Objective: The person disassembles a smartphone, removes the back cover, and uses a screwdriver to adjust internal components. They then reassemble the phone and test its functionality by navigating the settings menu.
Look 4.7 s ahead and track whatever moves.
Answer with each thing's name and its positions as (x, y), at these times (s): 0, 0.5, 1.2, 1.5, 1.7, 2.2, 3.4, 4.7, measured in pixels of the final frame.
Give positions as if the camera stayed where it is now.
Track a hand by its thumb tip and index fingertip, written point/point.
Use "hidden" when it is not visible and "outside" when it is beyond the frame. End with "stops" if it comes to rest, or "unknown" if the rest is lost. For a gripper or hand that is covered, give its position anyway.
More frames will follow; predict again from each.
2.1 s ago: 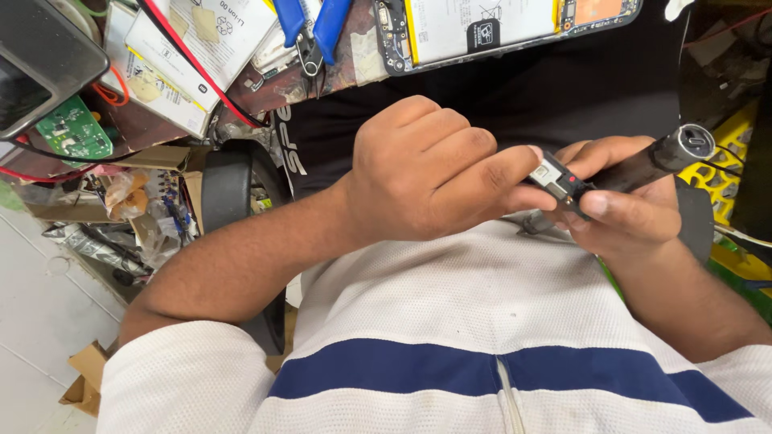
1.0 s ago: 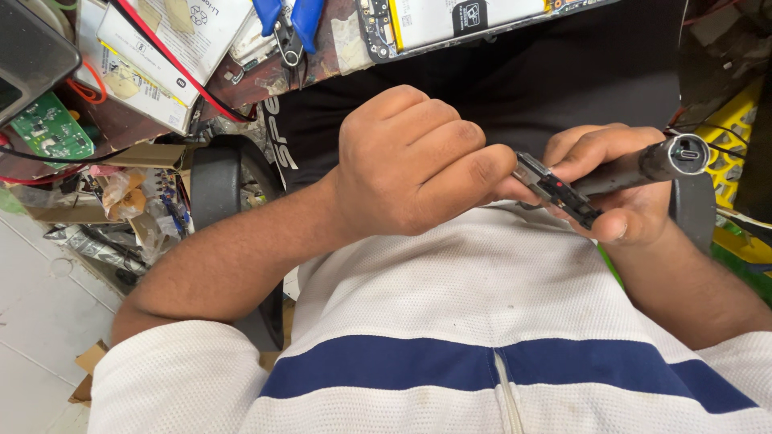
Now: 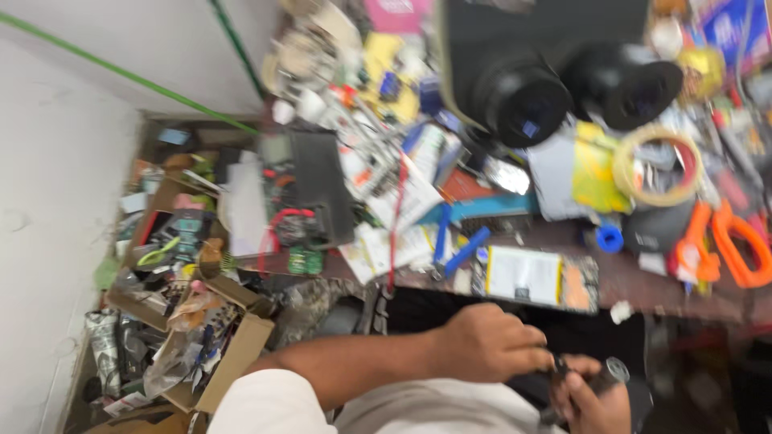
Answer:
small black speaker module: (558, 366) (568, 366) (583, 366) (568, 374) (569, 373) (580, 385) (489, 280) (489, 280)
pen-shaped electric screwdriver: (594, 386) (619, 348) (628, 399) (621, 395) (624, 402) (637, 415) (638, 378) (582, 303)
left hand: (527, 363)/(547, 359) (539, 356)/(557, 353) (561, 366)/(574, 347) (561, 384)/(567, 363) (559, 381)/(565, 359) (560, 392)/(570, 361) (482, 349)/(469, 350) (469, 331)/(475, 318)
right hand: (570, 372)/(557, 366) (563, 316)/(564, 335) (610, 386)/(622, 403) (600, 382)/(607, 402) (605, 386)/(609, 407) (613, 397)/(621, 416) (654, 394)/(668, 367) (609, 351)/(608, 298)

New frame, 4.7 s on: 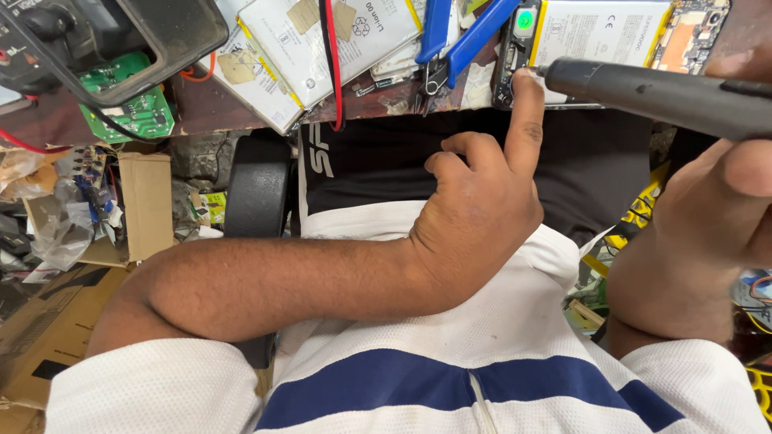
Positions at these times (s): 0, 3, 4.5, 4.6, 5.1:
pen-shaped electric screwdriver: (688, 100) hidden (706, 240) (712, 240) (709, 250)
silver phone housing frame: hidden outside (622, 155) (592, 150) (617, 166)
left hand: (465, 157)/(474, 136) outside (639, 209)/(612, 105) (629, 204)/(610, 131) (586, 200)/(580, 100)
right hand: (747, 194)/(728, 81) (512, 198)/(512, 182) (657, 194)/(667, 174) (657, 196)/(666, 175) (658, 210)/(664, 179)

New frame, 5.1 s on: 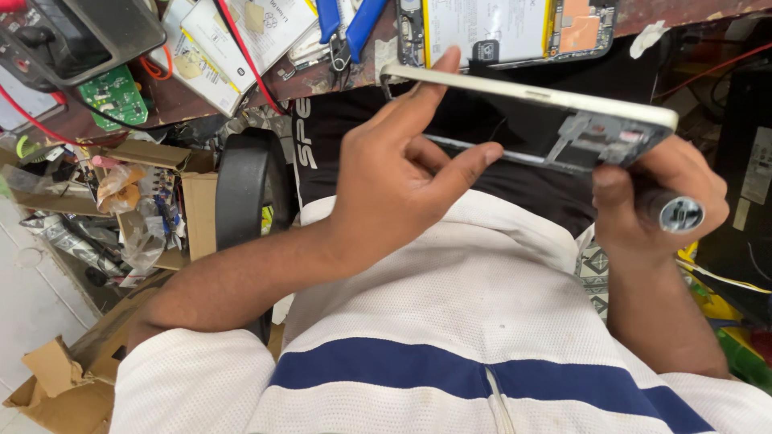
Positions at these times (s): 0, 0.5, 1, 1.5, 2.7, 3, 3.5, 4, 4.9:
pen-shaped electric screwdriver: (663, 206) (647, 210) (580, 235) (664, 204) (620, 243) (611, 236) (648, 237) (604, 231) (625, 236)
silver phone housing frame: (531, 121) (530, 113) (492, 198) (506, 251) (482, 299) (489, 294) (516, 301) (474, 289) (488, 273)
left hand: (485, 152)/(452, 53) (508, 203)/(514, 180) (516, 239)/(540, 216) (510, 327)/(530, 297) (458, 234)/(452, 240) (472, 289)/(483, 256) (372, 168)/(349, 160) (423, 244)/(416, 246) (424, 204)/(438, 198)
right hand: (595, 165)/(615, 137) (586, 167)/(612, 160) (536, 224)/(558, 200) (583, 280)/(589, 282) (529, 319)/(529, 324) (528, 317)/(539, 314) (574, 327)/(601, 350) (532, 313)/(536, 322) (547, 305)/(547, 318)

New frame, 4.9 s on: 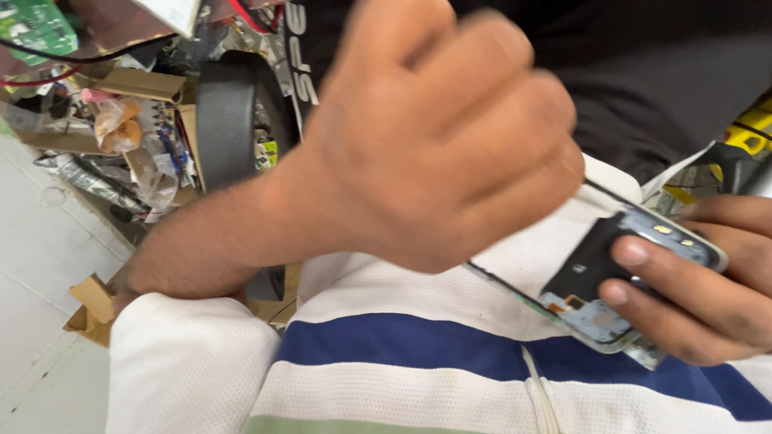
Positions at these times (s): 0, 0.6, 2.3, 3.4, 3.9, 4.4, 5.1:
pen-shaped electric screwdriver: (762, 183) hidden outside outside outside outside outside
opened smartphone with exposed battery: outside outside outside outside (650, 67) (664, 47) (589, 114)
silver phone housing frame: (561, 235) (589, 207) outside outside outside outside (702, 55)
left hand: (490, 144)/(515, 134) (353, 133)/(302, 88) (556, 2)/outside outside (541, 70)/(581, 45) (530, 49)/(597, 23) (544, 178)/(583, 111)
right hand: (619, 266)/(623, 285) (690, 278)/(689, 280) outside outside outside outside (768, 44)/outside

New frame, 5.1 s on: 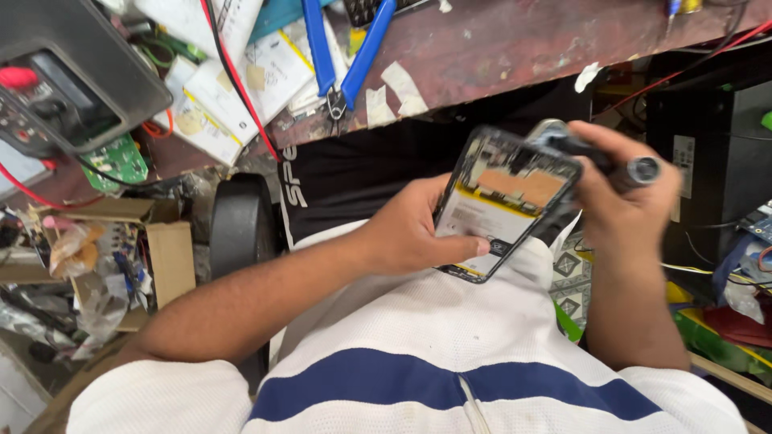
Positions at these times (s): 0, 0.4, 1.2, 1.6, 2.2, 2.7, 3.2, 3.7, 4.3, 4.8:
opened smartphone with exposed battery: (499, 205) (486, 205) (424, 196) (437, 192) (465, 145) (479, 134) (470, 145) (468, 146) (500, 166) (470, 183)
silver phone housing frame: (552, 169) (514, 134) (500, 156) (510, 175) (643, 153) (565, 173) (627, 183) (603, 176) (595, 183) (493, 200)
left hand: (483, 247)/(496, 204) (475, 243)/(487, 199) (433, 244)/(454, 186) (438, 237)/(460, 188) (450, 178)/(487, 132) (395, 102)/(490, 115) (395, 105)/(480, 119) (420, 124)/(483, 124) (483, 199)/(485, 137) (479, 259)/(482, 191)
right hand: (583, 162)/(588, 134) (514, 183)/(518, 158) unknown

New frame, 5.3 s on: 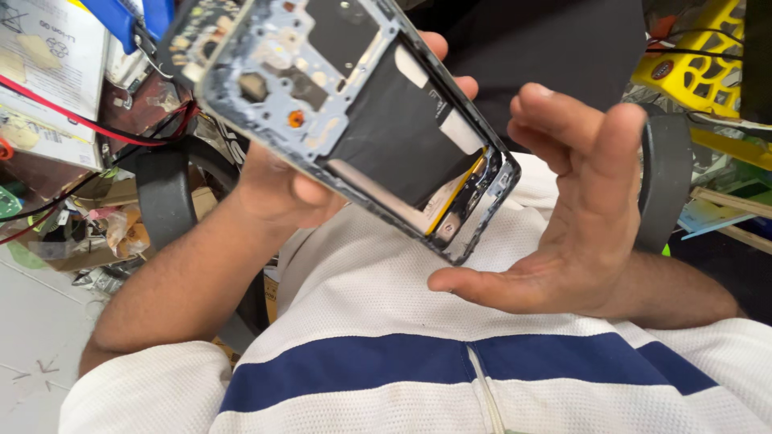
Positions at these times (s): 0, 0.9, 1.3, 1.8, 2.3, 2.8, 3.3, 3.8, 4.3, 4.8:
opened smartphone with exposed battery: (368, 121) (336, 109) (334, 112) (336, 115) (352, 113) (369, 104) (395, 84) (410, 74) (420, 76) (428, 85)
silver phone housing frame: (372, 130) (330, 112) (328, 114) (328, 118) (351, 112) (374, 97) (416, 79) (423, 70) (432, 72) (438, 82)
left hand: (323, 193)/(395, 35) (305, 210)/(381, 20) (309, 217)/(384, 31) (323, 222)/(378, 50) (331, 207)/(391, 45) (342, 198)/(378, 39) (392, 167)/(358, 12) (398, 149)/(363, 8) (404, 145)/(377, 24) (414, 157)/(385, 30)
right hand: (433, 276)/(636, 85) (429, 252)/(598, 84) (427, 248)/(579, 78) (420, 242)/(559, 91) (431, 240)/(564, 102) (443, 229)/(554, 81) (469, 210)/(510, 60) (472, 199)/(533, 55) (460, 197)/(494, 63) (434, 206)/(438, 82)

